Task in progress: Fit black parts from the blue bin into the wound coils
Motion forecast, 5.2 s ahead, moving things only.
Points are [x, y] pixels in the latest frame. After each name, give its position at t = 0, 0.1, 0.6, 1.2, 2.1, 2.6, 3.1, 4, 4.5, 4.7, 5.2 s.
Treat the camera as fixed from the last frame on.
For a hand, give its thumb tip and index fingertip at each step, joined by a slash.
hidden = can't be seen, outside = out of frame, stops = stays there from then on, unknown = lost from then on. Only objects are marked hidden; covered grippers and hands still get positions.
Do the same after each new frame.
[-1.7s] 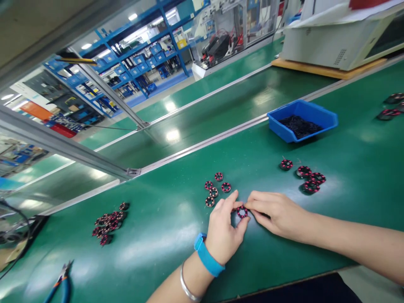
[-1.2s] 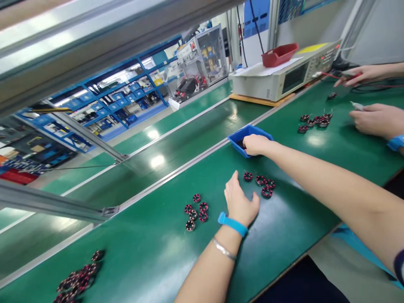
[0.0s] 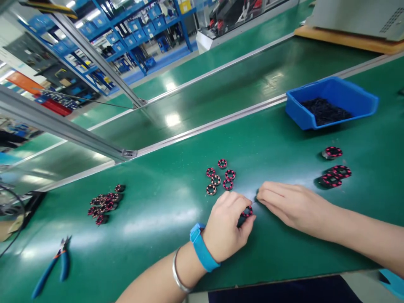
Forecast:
red and black wound coil: [246, 211] [245, 212] [247, 211] [249, 211] [251, 210] [231, 193] stops
red and black wound coil: [331, 180] [331, 180] [331, 180] [331, 180] [331, 180] [331, 180] [280, 199] [265, 203] stops
left hand: [253, 213]/[255, 208] [252, 213]/[254, 208] [252, 214]/[254, 210] [257, 215]/[256, 208] [252, 214]/[249, 185] [331, 215]/[310, 173] [293, 209]/[280, 195] [266, 206]/[268, 201] stops
right hand: [262, 200]/[262, 207] [262, 200]/[262, 207] [262, 200]/[262, 208] [264, 208]/[259, 213] [260, 208]/[251, 213] [303, 115]/[317, 119] unknown

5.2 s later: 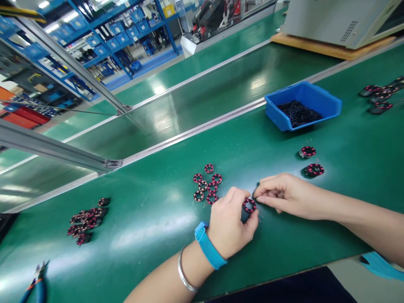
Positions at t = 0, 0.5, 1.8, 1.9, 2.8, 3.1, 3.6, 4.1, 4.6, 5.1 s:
red and black wound coil: [249, 205] [249, 205] [227, 178] stops
red and black wound coil: [314, 170] [314, 170] [314, 170] [237, 210] [244, 201] [246, 204] stops
small black insert: hidden hidden hidden hidden [248, 188] [254, 188] [249, 190] [249, 192] [252, 195] [248, 198]
left hand: [251, 209]/[253, 203] [251, 210]/[252, 194] [263, 218]/[237, 179] [255, 211]/[235, 180] [246, 205]/[248, 201] stops
right hand: [255, 199]/[258, 206] [256, 199]/[254, 209] [258, 185]/[260, 182] [256, 188]/[258, 185] [254, 196]/[246, 197] [256, 192]/[255, 196] [251, 193]/[249, 191] [249, 197]/[249, 197] [255, 195]/[254, 202] [252, 197]/[250, 205]

